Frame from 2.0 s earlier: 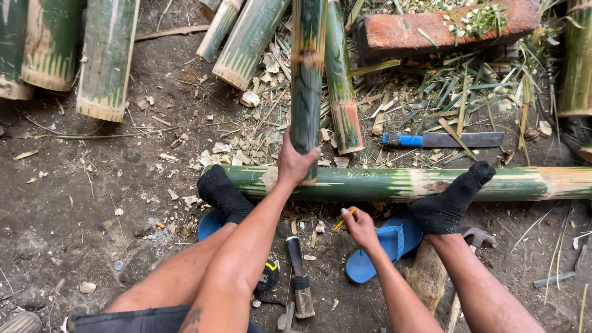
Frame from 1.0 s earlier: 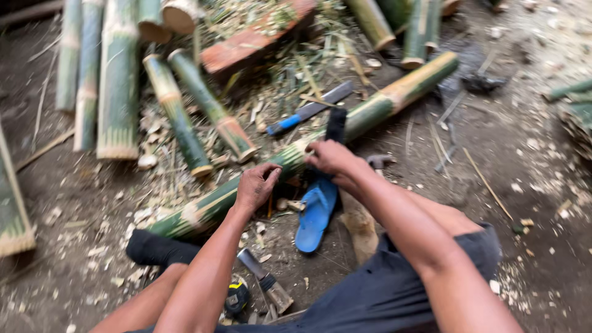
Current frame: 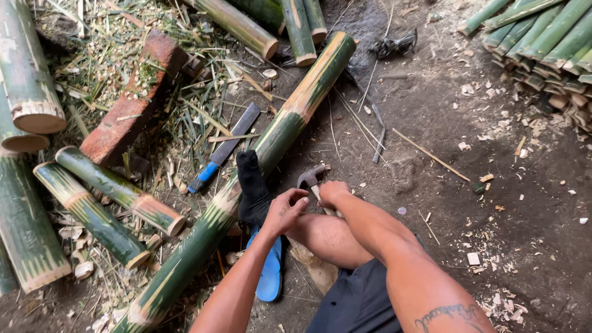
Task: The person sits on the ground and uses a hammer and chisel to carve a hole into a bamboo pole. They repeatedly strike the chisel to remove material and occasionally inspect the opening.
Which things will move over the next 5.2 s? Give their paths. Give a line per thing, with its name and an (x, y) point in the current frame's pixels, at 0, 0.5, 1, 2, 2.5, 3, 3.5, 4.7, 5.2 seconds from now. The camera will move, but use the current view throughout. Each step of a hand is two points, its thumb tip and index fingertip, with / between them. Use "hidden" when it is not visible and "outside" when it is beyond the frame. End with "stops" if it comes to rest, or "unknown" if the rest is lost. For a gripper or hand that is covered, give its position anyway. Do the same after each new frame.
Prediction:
claw hammer with wooden handle: (321, 196) (314, 167) (225, 209) (176, 243) (194, 249) (186, 264) (182, 265) outside outside
chisel with thick wooden handle: outside outside outside (196, 308) outside outside (53, 325) outside outside
left hand: (306, 200)/(306, 193) (257, 226)/(257, 216) (170, 266)/(167, 268) (188, 323)/(189, 302) outside/(26, 331) (53, 329)/(36, 331) (65, 314)/(52, 317) (78, 321)/(63, 319) outside/(69, 320)
right hand: (322, 206)/(325, 198) (306, 169)/(315, 161) (204, 228)/(204, 214) (160, 258)/(172, 250) (168, 262)/(177, 253) (160, 272)/(172, 263) (160, 275)/(173, 267) outside outside

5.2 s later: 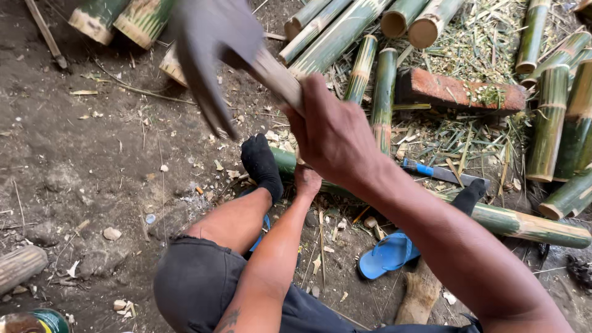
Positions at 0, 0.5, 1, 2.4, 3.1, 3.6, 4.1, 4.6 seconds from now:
claw hammer with wooden handle: (282, 83) (284, 43) (300, 88) (392, 215) (525, 214) (452, 208) (440, 210) (465, 225)
chisel with thick wooden handle: (303, 166) (318, 160) (320, 161) (379, 125) (412, 150) (414, 168) stops
left hand: (305, 157)/(309, 145) (329, 159)/(315, 146) (335, 161)/(329, 155) (393, 131)/(377, 118) (426, 163)/(427, 140) (423, 183)/(424, 164) (418, 185)/(424, 167) (411, 183)/(415, 165)
right hand: (303, 125)/(320, 117) (308, 95)/(325, 93) (320, 120)/(333, 119) (384, 209)/(385, 219) (509, 212)/(506, 219) (454, 201)/(461, 196) (444, 214)/(451, 206) (436, 207)/(442, 204)

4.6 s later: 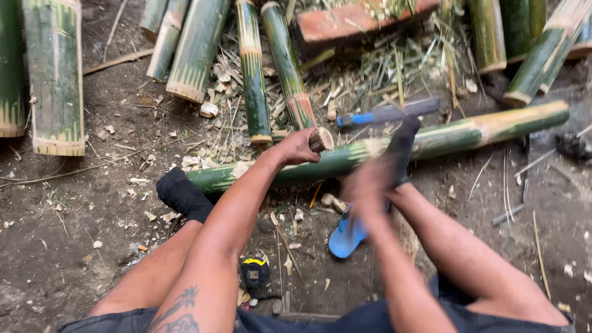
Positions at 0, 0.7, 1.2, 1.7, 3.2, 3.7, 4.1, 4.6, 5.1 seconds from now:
claw hammer with wooden handle: (372, 185) (339, 187) (336, 187) (333, 186) (216, 146) (227, 156) (206, 131) (324, 169) (339, 190)
chisel with thick wooden handle: (313, 144) (250, 122) (227, 140) (248, 132) (245, 154) (243, 159) (240, 148) (259, 116) (236, 114)
left hand: (314, 160)/(316, 137) (270, 122)/(263, 110) (231, 127)/(226, 123) (260, 127)/(251, 115) (251, 145)/(243, 138) (255, 147)/(250, 140) (255, 146)/(253, 141) (272, 114)/(269, 108) (247, 101)/(230, 98)
right hand: (339, 179)/(346, 172) (331, 189)/(334, 186) (326, 190)/(329, 187) (324, 192)/(328, 189) (231, 149)/(231, 140) (234, 156)/(238, 149) (229, 144)/(226, 130) (320, 175)/(322, 167) (334, 194)/(334, 190)

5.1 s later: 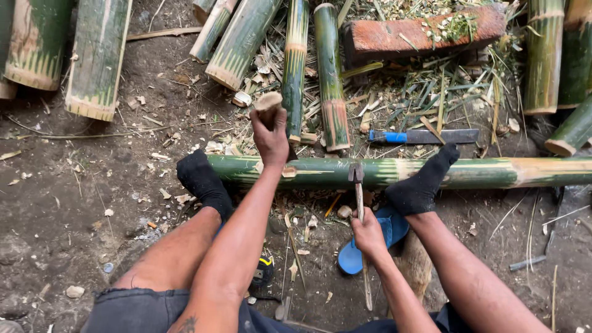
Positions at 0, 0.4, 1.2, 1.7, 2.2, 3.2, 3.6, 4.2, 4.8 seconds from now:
claw hammer with wooden handle: (361, 215) (380, 219) (432, 189) (446, 199) (516, 202) (468, 194) (369, 214) (399, 220) (473, 217)
chisel with thick wooden handle: (276, 122) (317, 140) (353, 153) (363, 162) (358, 161) (354, 164) (298, 152) (343, 151) (351, 170)
left hand: (290, 111)/(273, 104) (337, 137)/(324, 120) (367, 168)/(365, 146) (370, 183)/(373, 160) (362, 179)/(365, 161) (354, 181)/(363, 163) (310, 144)/(310, 135) (357, 167)/(351, 126) (355, 181)/(363, 157)
right hand: (355, 218)/(356, 213) (372, 222)/(373, 218) (410, 196)/(419, 180) (407, 200)/(413, 193) (423, 194)/(432, 190) (408, 201)/(414, 195) (365, 220)/(367, 215) (387, 223)/(390, 219) (451, 214)/(460, 212)

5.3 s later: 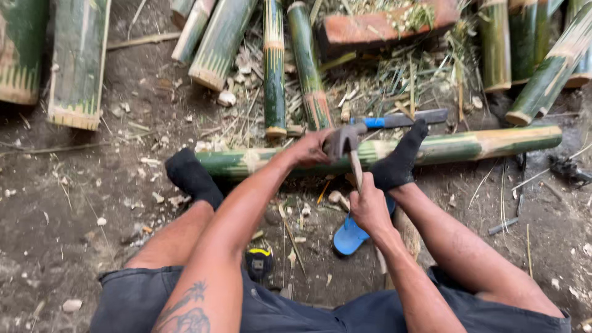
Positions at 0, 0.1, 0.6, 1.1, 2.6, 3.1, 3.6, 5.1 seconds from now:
claw hammer with wooden handle: (359, 178) (380, 171) (370, 169) (357, 178) (340, 183) (334, 185) (333, 186) (187, 106)
chisel with thick wooden handle: (323, 148) (329, 147) (324, 147) (321, 148) (230, 138) (231, 152) (234, 150) (251, 159)
left hand: (336, 166)/(342, 140) (335, 163)/(340, 138) (333, 162)/(340, 137) (331, 161)/(336, 140) (234, 131)/(217, 119) (234, 149)/(218, 140) (243, 149)/(228, 139) (264, 152)/(246, 143)
right hand: (368, 182)/(372, 172) (378, 180)/(381, 170) (370, 184)/(375, 177) (356, 183)/(364, 178) (334, 188)/(336, 184) (325, 190)/(326, 186) (323, 191)/(326, 187) (231, 144)/(227, 128)

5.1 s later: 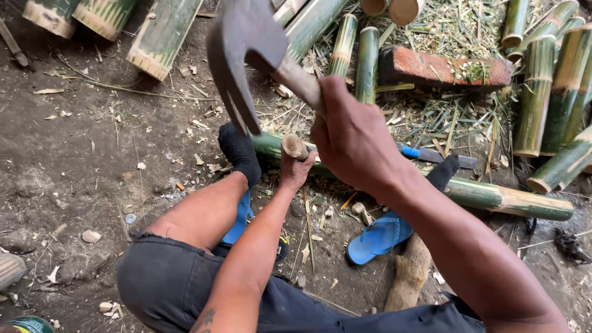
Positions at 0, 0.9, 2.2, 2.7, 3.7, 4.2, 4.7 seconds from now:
claw hammer with wooden handle: (301, 83) (317, 151) (383, 200) (427, 130) (400, 108) (383, 159) (416, 160)
chisel with thick wooden handle: (298, 154) (294, 156) (337, 107) (340, 110) (335, 120) (346, 136) (347, 116)
left hand: (312, 151)/(298, 138) (312, 162)/(302, 150) (353, 111)/(349, 101) (353, 114)/(348, 110) (346, 125)/(348, 112) (356, 141)/(358, 129) (362, 129)/(359, 108)
right hand: (326, 129)/(329, 113) (317, 153)/(322, 150) (379, 203)/(378, 197) (419, 141)/(420, 136) (408, 130)/(412, 123) (379, 160)/(383, 157) (410, 162)/(411, 159)

